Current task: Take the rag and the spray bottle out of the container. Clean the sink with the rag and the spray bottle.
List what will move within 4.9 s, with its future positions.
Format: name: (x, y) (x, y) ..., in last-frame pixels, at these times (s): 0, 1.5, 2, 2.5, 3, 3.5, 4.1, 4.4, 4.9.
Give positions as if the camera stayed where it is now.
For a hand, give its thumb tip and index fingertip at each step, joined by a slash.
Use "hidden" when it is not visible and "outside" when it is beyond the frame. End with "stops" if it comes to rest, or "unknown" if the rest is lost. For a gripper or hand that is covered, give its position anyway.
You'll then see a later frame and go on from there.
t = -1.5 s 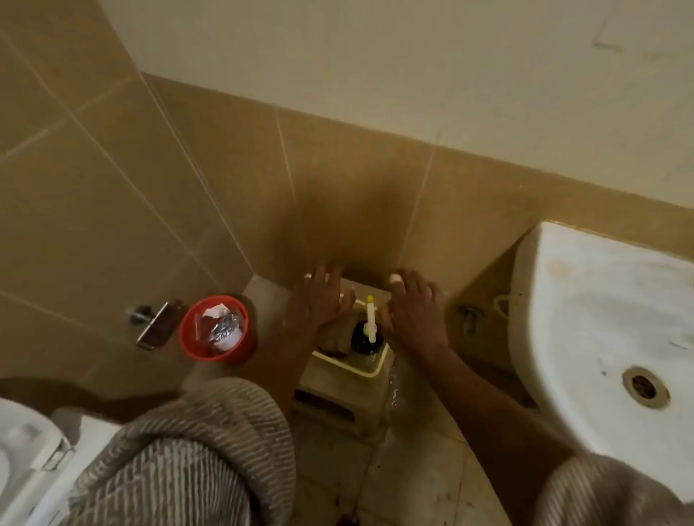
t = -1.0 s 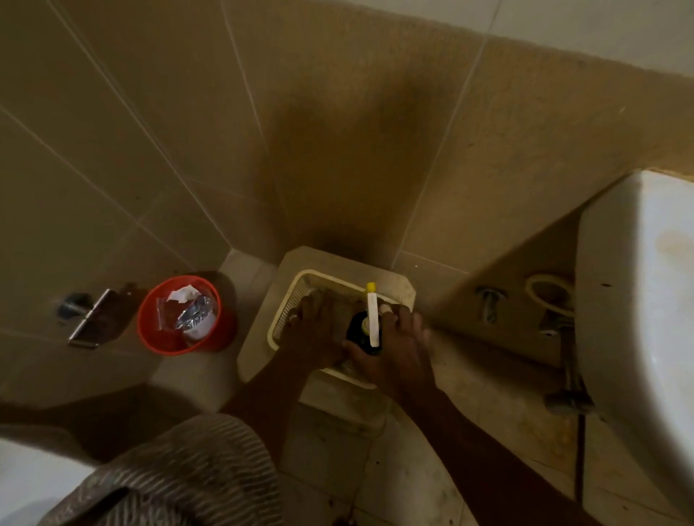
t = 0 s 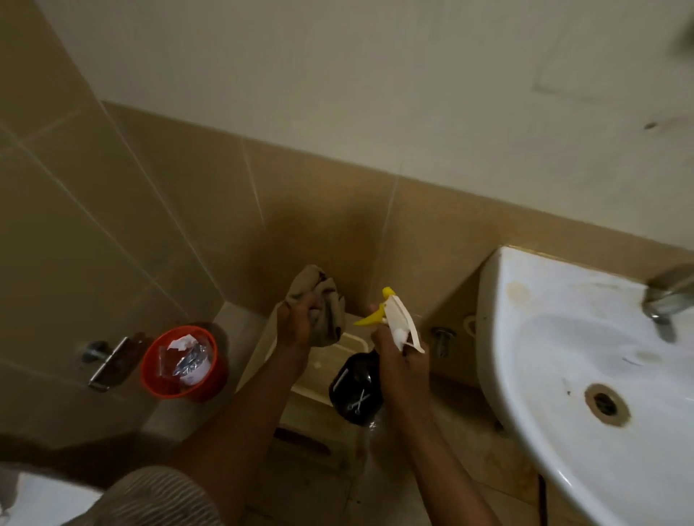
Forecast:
black spray bottle with white and yellow trigger: (362, 377) outside outside outside outside outside outside outside outside
brown rag: (318, 304) (621, 271) (532, 274) (527, 363) (519, 306) (618, 501) (600, 276) (636, 282) (691, 372)
left hand: (322, 291)/(321, 291) (622, 304)/(634, 288) (530, 291)/(530, 273) (532, 392)/(543, 362) (526, 325)/(529, 311) (634, 520)/(640, 501) (607, 290)/(592, 276) (652, 300)/(639, 292) outside
right hand: (382, 337)/(382, 324) outside outside outside outside outside outside outside outside

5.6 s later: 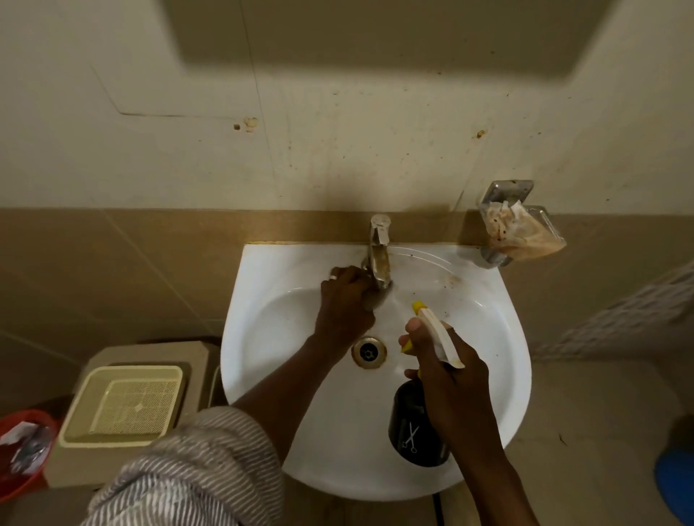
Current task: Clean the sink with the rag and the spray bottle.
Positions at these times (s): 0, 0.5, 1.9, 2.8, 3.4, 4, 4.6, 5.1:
black spray bottle with white and yellow trigger: (415, 410) (384, 388) (410, 433) (523, 477) outside (513, 478) (529, 406) (574, 469)
brown rag: (367, 289) (334, 341) (302, 360) (382, 398) (349, 349) (421, 408) (516, 514) (379, 383)
left hand: (370, 306)/(376, 290) (321, 361)/(338, 344) (312, 364)/(304, 346) (377, 382)/(374, 373) (356, 359)/(346, 341) (427, 413)/(423, 412) (480, 505)/(494, 501) (380, 398)/(380, 392)
right hand: (416, 327)/(406, 329) (375, 309)/(369, 322) (382, 343)/(382, 357) (471, 369)/(457, 383) (463, 419)/(462, 447) (466, 367)/(461, 380) (495, 299)/(485, 316) (530, 340)/(510, 353)

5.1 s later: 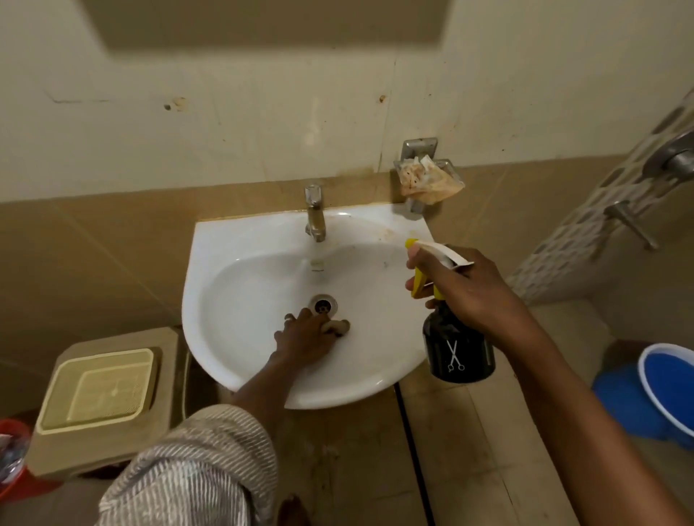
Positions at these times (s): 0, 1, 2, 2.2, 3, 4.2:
black spray bottle with white and yellow trigger: (453, 336) (502, 337) (464, 331) (469, 320) (460, 312) (497, 297)
brown rag: (331, 326) (344, 315) (417, 265) (412, 242) (359, 217) (438, 346)
left hand: (332, 338)/(332, 335) (353, 327)/(343, 326) (432, 278)/(414, 265) (420, 265)/(404, 243) (371, 227)/(344, 211) (446, 357)/(441, 346)
right hand: (414, 247)/(409, 265) (475, 245)/(463, 263) (445, 256)/(447, 276) (458, 248)/(455, 272) (448, 237)/(441, 259) (506, 214)/(489, 250)

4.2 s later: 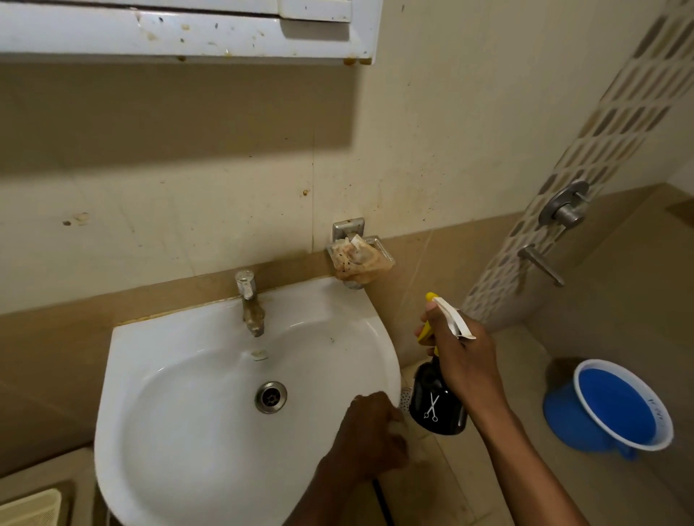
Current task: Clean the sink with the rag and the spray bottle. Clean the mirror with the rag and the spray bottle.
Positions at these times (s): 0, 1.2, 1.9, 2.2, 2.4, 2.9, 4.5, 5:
black spray bottle with white and yellow trigger: (437, 388) (371, 412) (420, 417) (430, 406) (433, 410) (367, 437) hidden hidden
brown rag: (393, 434) (308, 405) outside (380, 455) (354, 496) outside hidden hidden
left hand: (402, 447)/(395, 433) (319, 403)/(314, 404) outside (378, 493)/(385, 464) (347, 512)/(343, 491) outside unknown
right hand: (432, 303)/(423, 338) (366, 331)/(355, 341) (422, 324)/(405, 343) (438, 310)/(416, 331) (442, 311)/(419, 324) (353, 338)/(339, 359) unknown

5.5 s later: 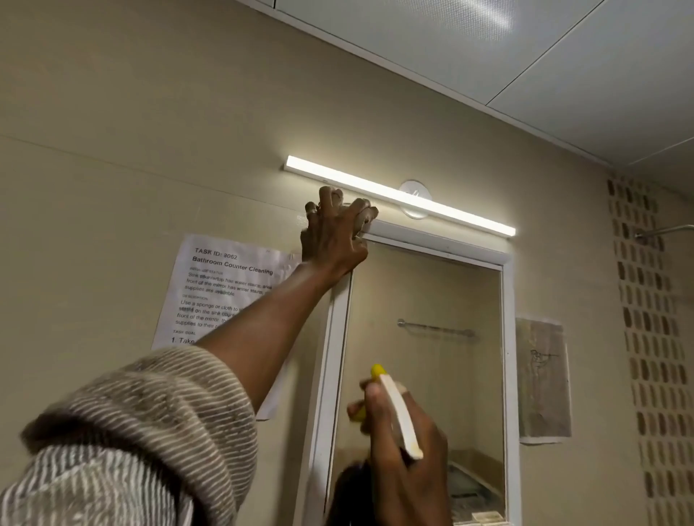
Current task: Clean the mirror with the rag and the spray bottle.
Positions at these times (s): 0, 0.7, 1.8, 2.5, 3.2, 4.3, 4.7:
black spray bottle with white and yellow trigger: hidden (389, 343) (378, 487) (422, 312) (511, 329) outside (628, 474)
brown rag: hidden (337, 320) outside (365, 218) (417, 237) (502, 302) (501, 372)

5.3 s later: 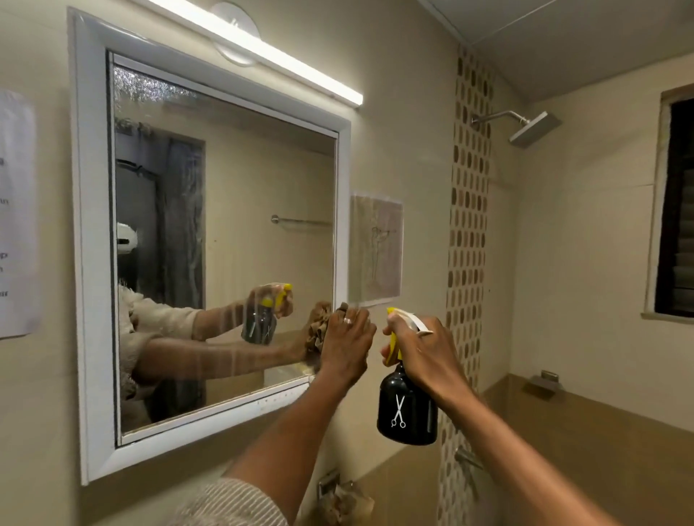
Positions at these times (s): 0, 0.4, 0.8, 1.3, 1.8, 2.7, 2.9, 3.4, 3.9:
black spray bottle with white and yellow trigger: (407, 394) (403, 438) (409, 440) (432, 434) (357, 495) outside outside outside outside
brown rag: (330, 330) (331, 352) (335, 357) (310, 437) (195, 521) (218, 442) (253, 423) (313, 412) (153, 481)
left hand: (355, 353)/(363, 325) (351, 381)/(358, 356) (343, 402)/(357, 382) (342, 463)/(348, 440) (212, 497)/(189, 493) (244, 443)/(239, 422) (276, 436)/(279, 410) (325, 455)/(345, 424) (171, 479)/(167, 452)
right hand: (396, 313)/(387, 342) (389, 356)/(381, 383) (403, 352)/(391, 383) (438, 340)/(419, 363) (340, 389)/(325, 415) (294, 457)/(287, 491) (318, 449)/(313, 473) (381, 431)/(371, 447) (344, 432)/(327, 448)

